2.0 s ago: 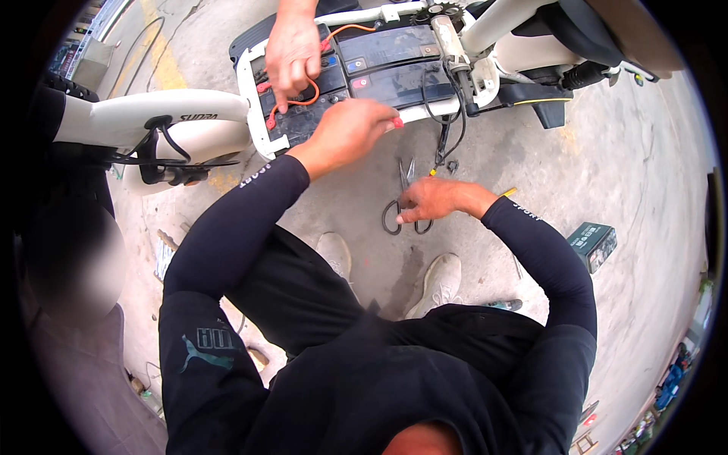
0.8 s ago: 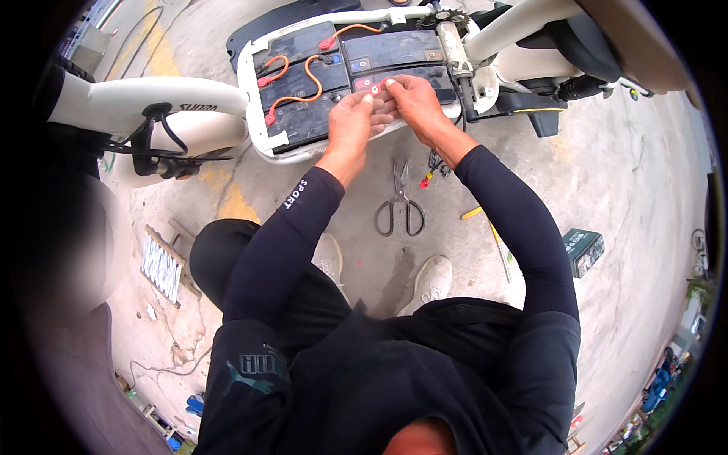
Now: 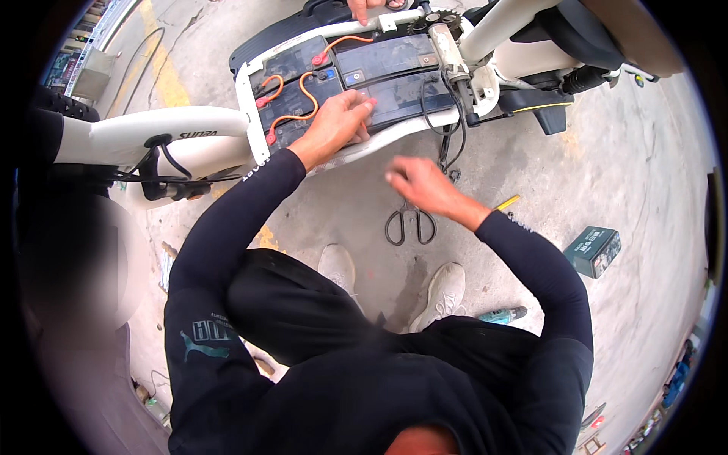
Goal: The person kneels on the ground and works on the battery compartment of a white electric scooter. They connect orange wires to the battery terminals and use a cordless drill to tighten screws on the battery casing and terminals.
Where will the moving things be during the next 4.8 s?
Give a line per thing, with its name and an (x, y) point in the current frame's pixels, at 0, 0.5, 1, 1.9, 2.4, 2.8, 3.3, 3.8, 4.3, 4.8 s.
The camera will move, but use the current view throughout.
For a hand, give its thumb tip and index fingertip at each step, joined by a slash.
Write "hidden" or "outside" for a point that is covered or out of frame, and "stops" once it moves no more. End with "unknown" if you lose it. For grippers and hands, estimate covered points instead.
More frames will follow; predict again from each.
orange jumper wire with red terminal cap: (371, 104) (367, 107) (362, 108) (367, 105) (347, 110) (355, 100) (355, 98) (327, 97) (334, 99) (321, 95)
left hand: (372, 104)/(374, 109) (369, 100)/(371, 104) (364, 103)/(371, 112) (364, 104)/(373, 110) (346, 100)/(359, 101) (358, 94)/(367, 99) (355, 93)/(364, 96) (330, 88)/(335, 85) (337, 89)/(340, 84) (321, 87)/(325, 82)
right hand: (393, 182)/(393, 176) (482, 269)/(486, 264) (474, 280)/(479, 274) (467, 282)/(480, 283) (468, 284)/(480, 285) (467, 281)/(480, 283) (467, 280)/(479, 281) (470, 299)/(486, 289) (428, 249)/(431, 238) (398, 226)/(402, 222)

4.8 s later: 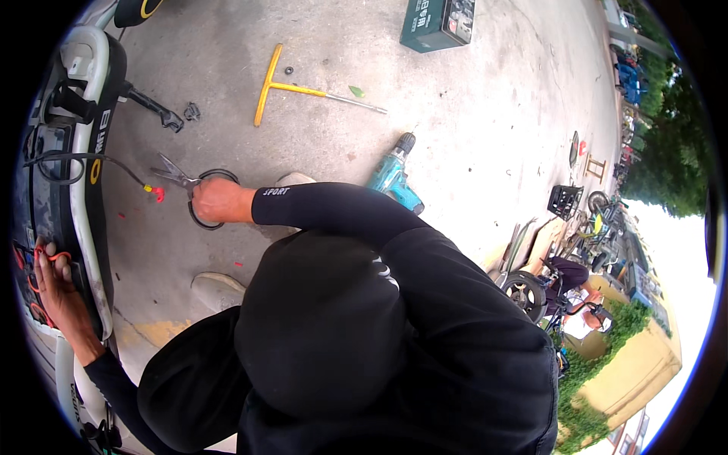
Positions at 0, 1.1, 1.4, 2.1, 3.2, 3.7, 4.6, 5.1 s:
teal cordless drill: (391, 176) (391, 176) (391, 176) (391, 176) (389, 176) (401, 146) hidden hidden
orange jumper wire with red terminal cap: (50, 255) (42, 233) (43, 233) (44, 230) (48, 252) (54, 242) (45, 229) (45, 226)
small silver screw: hidden (30, 237) (38, 238) (41, 233) hidden hidden (43, 225) (43, 222)
left hand: (42, 260)/(42, 241) (47, 239)/(49, 215) (47, 238)/(49, 215) (49, 239)/(50, 213) (42, 255)/(40, 237) (44, 247)/(44, 232) (46, 237)/(47, 215) (48, 236)/(48, 213)
right hand: (209, 206)/(208, 198) (28, 233)/(27, 232) (38, 235)/(34, 229) (46, 231)/(43, 227) (412, 193)/(436, 179) (404, 175)/(415, 154) (69, 276)/(61, 250) (65, 256)/(59, 231)

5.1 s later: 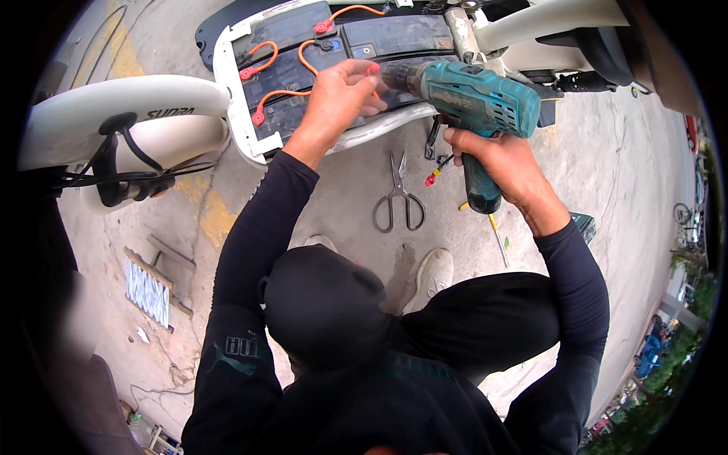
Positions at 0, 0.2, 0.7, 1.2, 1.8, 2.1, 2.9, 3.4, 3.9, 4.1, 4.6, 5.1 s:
teal cordless drill: (474, 98) (476, 97) (484, 92) (483, 97) (448, 51) (415, 40) (377, 36) (381, 60) (381, 62) (381, 64) (378, 66) (376, 53)
orange jumper wire with red terminal cap: (373, 71) (374, 71) (374, 71) (375, 70) (374, 77) (366, 82) (364, 88) (373, 100) (372, 101) (372, 102) (373, 104) (374, 96)
left hand: (375, 78)/(378, 71) (374, 78)/(378, 71) (376, 78)/(377, 72) (376, 77)/(377, 72) (383, 87)/(377, 66) (371, 83)/(366, 67) (368, 80)/(364, 72) (370, 79)/(362, 77) stops
right hand: (449, 135)/(445, 118) (449, 135)/(444, 119) (460, 122)/(445, 119) (460, 132)/(454, 120) (454, 93)/(445, 59) (459, 72)/(461, 53) (433, 60)/(434, 50) (451, 66)/(441, 50) (455, 63)/(440, 39) (456, 58)/(441, 37) (450, 59)/(436, 42) (438, 23)/(432, 21)

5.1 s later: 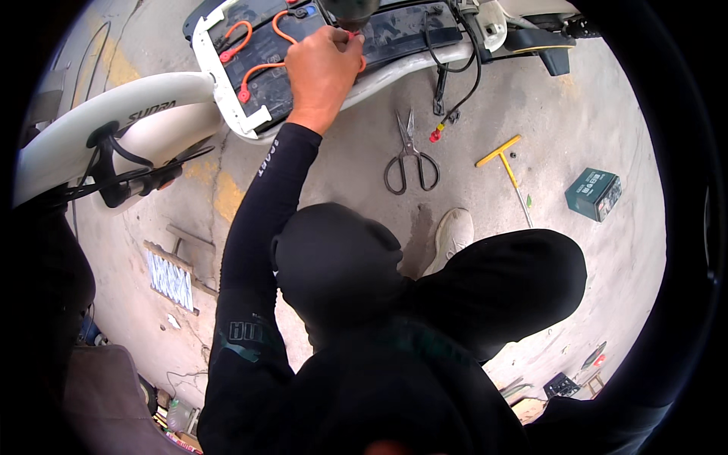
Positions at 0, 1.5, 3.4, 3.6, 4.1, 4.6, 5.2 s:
teal cordless drill: (351, 10) outside (505, 249) stops
black cable with yellow band and red cap: (440, 127) (440, 127) outside (276, 37) (294, 77) (316, 126) (398, 152)
small silver screw: hidden hidden (560, 248) (557, 244) (558, 243) (518, 176) (507, 162)
left hand: (362, 39)/(345, 38) (372, 13)/outside outside (268, 36)/(259, 34) (275, 82)/(275, 79) (295, 146)/(296, 131) (382, 182)/(383, 158)
right hand: outside outside (552, 243)/(562, 242) (554, 243)/(557, 239) (553, 241)/(554, 241) (524, 180)/(512, 169) (513, 165)/(499, 150)

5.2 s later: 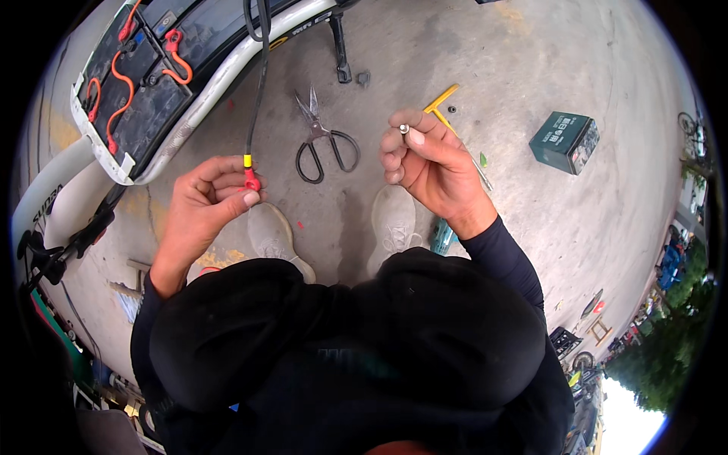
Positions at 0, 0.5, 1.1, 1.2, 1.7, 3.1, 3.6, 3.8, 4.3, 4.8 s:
black cable with yellow band and red cap: (248, 160) (294, 146) (306, 139) (308, 139) (307, 142) hidden (106, 12) hidden outside outside
small silver screw: (404, 130) (292, 172) (303, 172) (306, 176) (307, 180) hidden hidden hidden hidden hidden
left hand: (249, 197)/(250, 165) (295, 186)/(299, 161) (306, 187)/(307, 163) (307, 186)/(307, 160) (308, 190)/(315, 166) (86, 45)/(99, 34) unknown
right hand: (413, 133)/(388, 116) (316, 185)/(300, 172) (320, 183)/(311, 173) (319, 181)/(313, 172) (316, 183)/(316, 175) outside (197, 28)/(211, 10) (195, 32)/(210, 11) (179, 46)/(197, 14) (402, 146)/(392, 114)

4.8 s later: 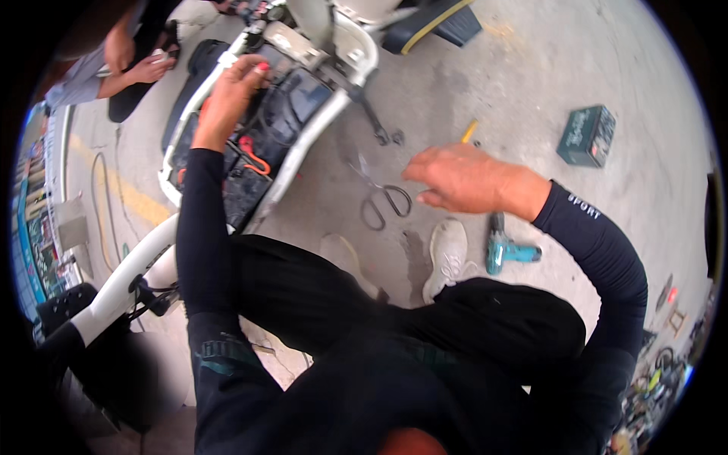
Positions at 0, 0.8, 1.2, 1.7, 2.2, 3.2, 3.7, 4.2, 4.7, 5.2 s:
teal cordless drill: (500, 249) (505, 227) (535, 137) (321, 54) (315, 50) (327, 38) (311, 48) (218, 48) (227, 43) (376, 29)
black cable with yellow band and red cap: (259, 77) (257, 86) (261, 86) (267, 74) (273, 69) (275, 68) (272, 72) (271, 71) (265, 71) (267, 78)
left hand: (258, 71)/(264, 66) (258, 70)/(265, 63) (260, 70)/(268, 60) (263, 71)/(273, 61) (268, 72)/(276, 60) (269, 72)/(277, 61) (265, 72)/(273, 61) (275, 75)/(274, 60) (265, 70)/(267, 65) (273, 85)/(272, 65)
right hand: (424, 192)/(412, 170) (515, 240)/(517, 225) (503, 180)/(494, 153) (288, 107)/(302, 99) (289, 97)/(300, 89) (306, 68)/(312, 75) (302, 85)/(305, 64) (254, 52)/(261, 28) (269, 47)/(288, 23) (330, 75)/(350, 63)

